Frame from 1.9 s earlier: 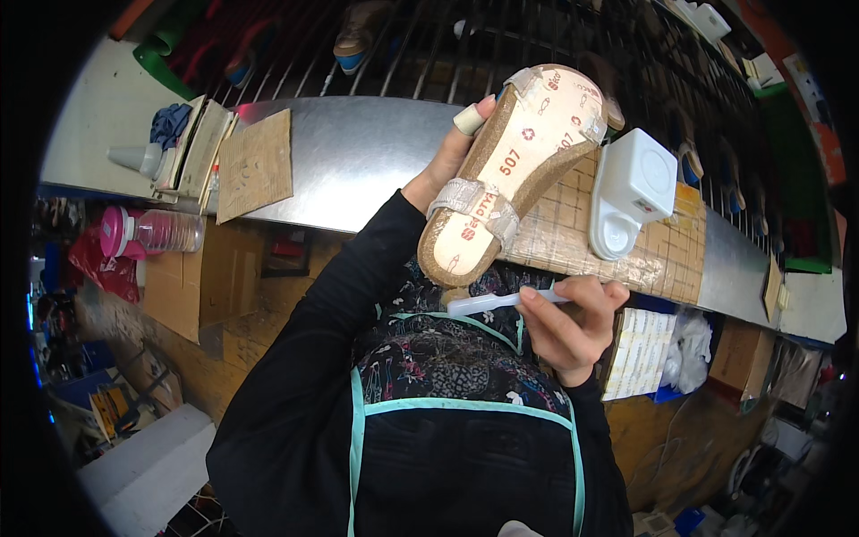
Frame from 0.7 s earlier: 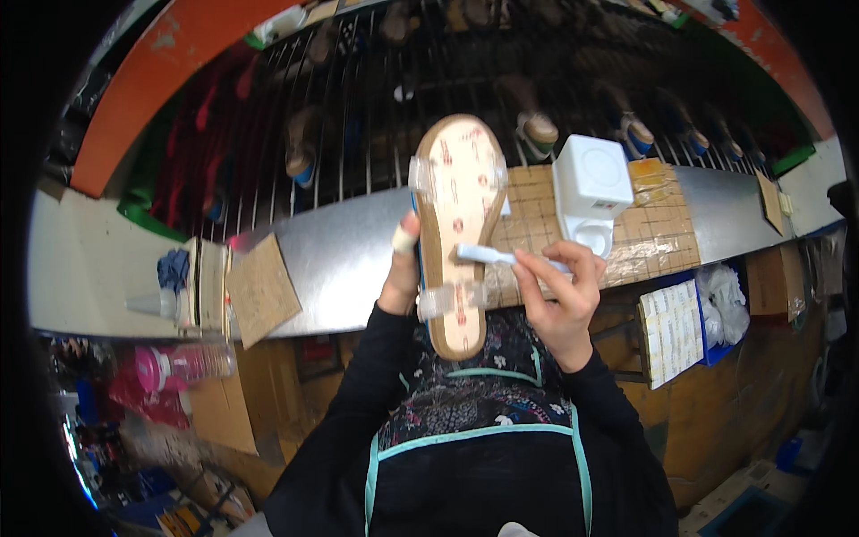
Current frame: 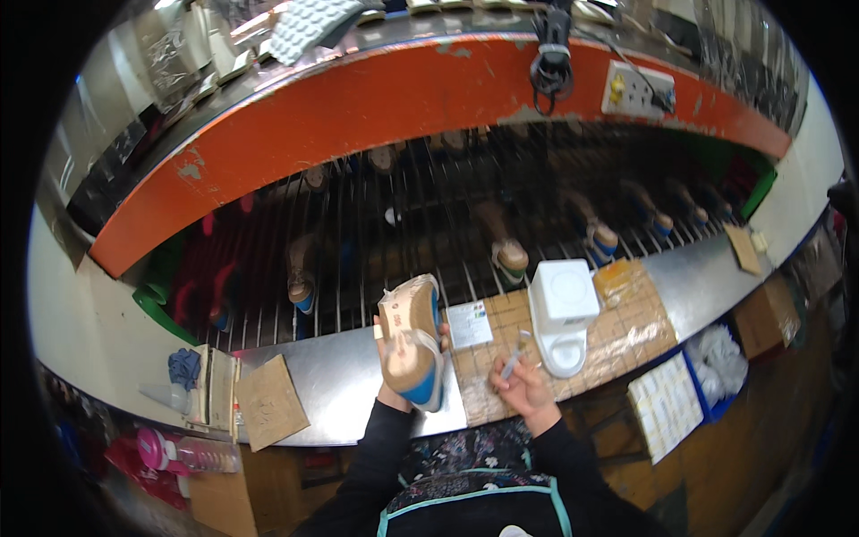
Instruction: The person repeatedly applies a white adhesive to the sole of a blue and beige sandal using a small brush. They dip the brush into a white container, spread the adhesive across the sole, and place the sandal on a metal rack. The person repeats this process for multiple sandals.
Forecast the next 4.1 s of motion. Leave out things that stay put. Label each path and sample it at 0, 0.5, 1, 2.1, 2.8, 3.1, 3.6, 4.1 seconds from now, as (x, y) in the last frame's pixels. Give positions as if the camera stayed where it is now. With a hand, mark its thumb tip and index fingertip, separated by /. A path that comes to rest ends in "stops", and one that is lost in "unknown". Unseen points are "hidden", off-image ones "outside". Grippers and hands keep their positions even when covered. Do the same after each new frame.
blue and beige sandal: (411, 340) (381, 264) (352, 289) stops
small white brush: (511, 362) (522, 366) (523, 364) (609, 348) (607, 353) (607, 356) stops
pink insulated jug with handle: (166, 452) (166, 452) (166, 452) (166, 452) (179, 446) (179, 446) (172, 480) (228, 496)
round pink jug lid: (150, 448) (150, 448) (150, 448) (150, 448) (157, 437) (157, 437) (145, 472) (192, 491)
left hand: (372, 321)/(430, 312) (360, 271)/(388, 267) (333, 290)/(370, 269) unknown
right hand: (512, 366)/(505, 364) (526, 364)/(516, 369) (526, 363)/(516, 368) (620, 350)/(623, 345) (647, 315)/(662, 286) (520, 461)/(476, 446) outside unknown

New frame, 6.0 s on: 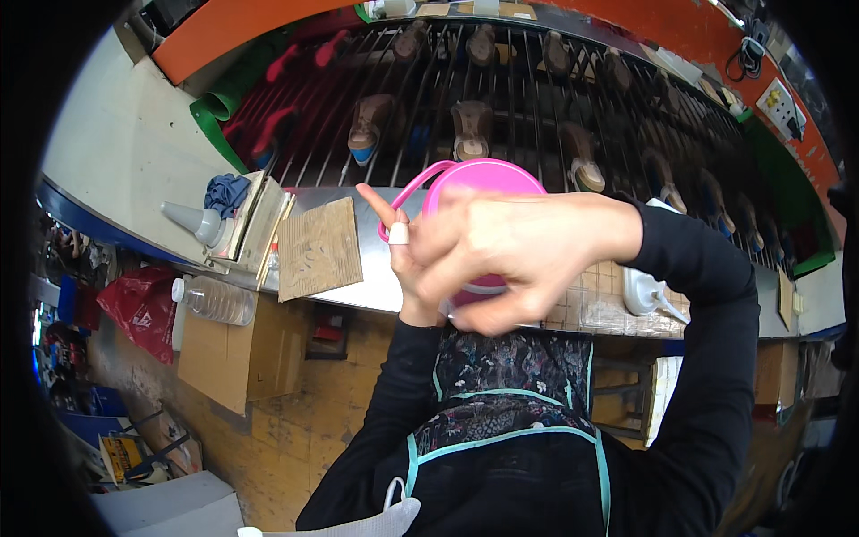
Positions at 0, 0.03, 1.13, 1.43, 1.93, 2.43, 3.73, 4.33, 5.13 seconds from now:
pink insulated jug with handle: (481, 255) (479, 257) (483, 248) (503, 274) (533, 338) (539, 342) (530, 334) (533, 330) (529, 318)
round pink jug lid: (483, 201) (482, 203) (583, 252) (592, 267) hidden hidden hidden hidden hidden
left hand: (394, 212)/(362, 187) (395, 213)/(362, 188) (412, 236)/(361, 201) (396, 250)/(325, 211) (293, 364)/(244, 223) (286, 362)/(198, 249) (180, 415)/(150, 263) (162, 393)/(141, 260) (154, 419)/(127, 260)
right hand: (483, 313)/(450, 303) (471, 308)/(448, 292) (635, 245)/(596, 217) (624, 267)/(588, 243) (623, 268)/(587, 245) (620, 266)/(586, 245) (623, 262)/(580, 237) (622, 263)/(580, 238) (619, 263)/(587, 241)

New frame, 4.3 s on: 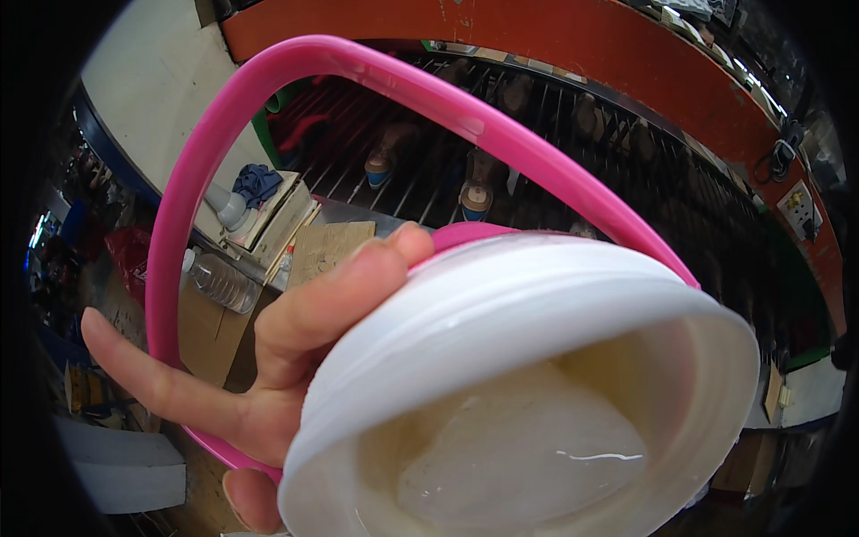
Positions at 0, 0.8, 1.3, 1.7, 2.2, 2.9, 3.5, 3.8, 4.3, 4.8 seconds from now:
pink insulated jug with handle: (517, 396) (515, 386) (513, 376) (512, 370) (477, 331) (459, 311) (453, 304) (467, 309) (498, 319) (479, 330)
round pink jug lid: hidden hidden hidden hidden hidden (475, 293) (477, 291) (449, 277) (466, 288) (443, 306)
left hand: (179, 383)/(172, 244) (174, 409)/(161, 242) (188, 472)/(154, 262) (191, 441)/(167, 255) unknown
right hand: (615, 342)/(579, 312) (612, 341)/(586, 315) (613, 341)/(585, 315) (613, 342)/(584, 315) (645, 339)/(620, 288) (466, 350)/(458, 269) (478, 363)/(458, 284) (438, 315)/(458, 253) (612, 530)/(587, 525) (596, 531)/(582, 533)

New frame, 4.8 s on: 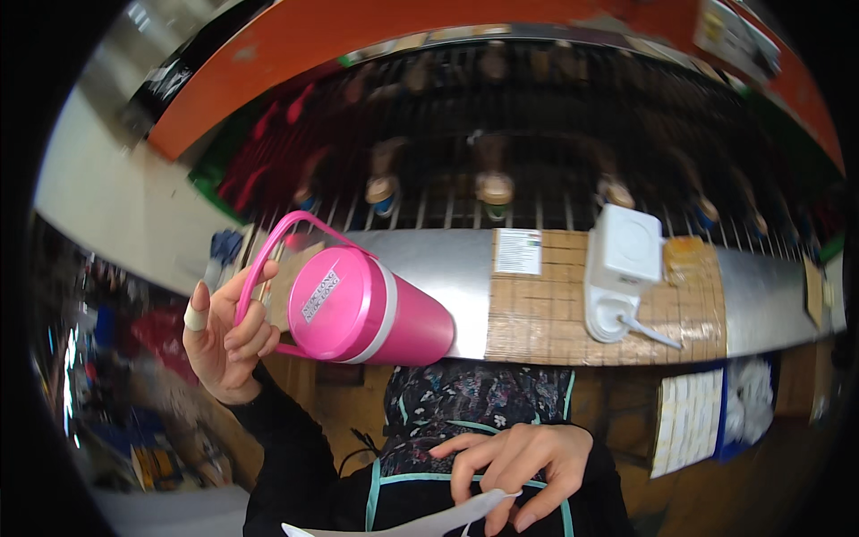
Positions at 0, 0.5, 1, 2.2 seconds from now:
pink insulated jug with handle: (380, 314) (231, 403) (192, 358) (207, 326)
round pink jug lid: (331, 302) (200, 398) (170, 351) (186, 320)
left hand: (193, 276)/(269, 258) (138, 400)/(163, 373) (135, 344)/(139, 338) (182, 351)/(183, 349)
right hand: (515, 526)/(489, 526) (420, 487)/(391, 482) (343, 482)/(323, 474) outside

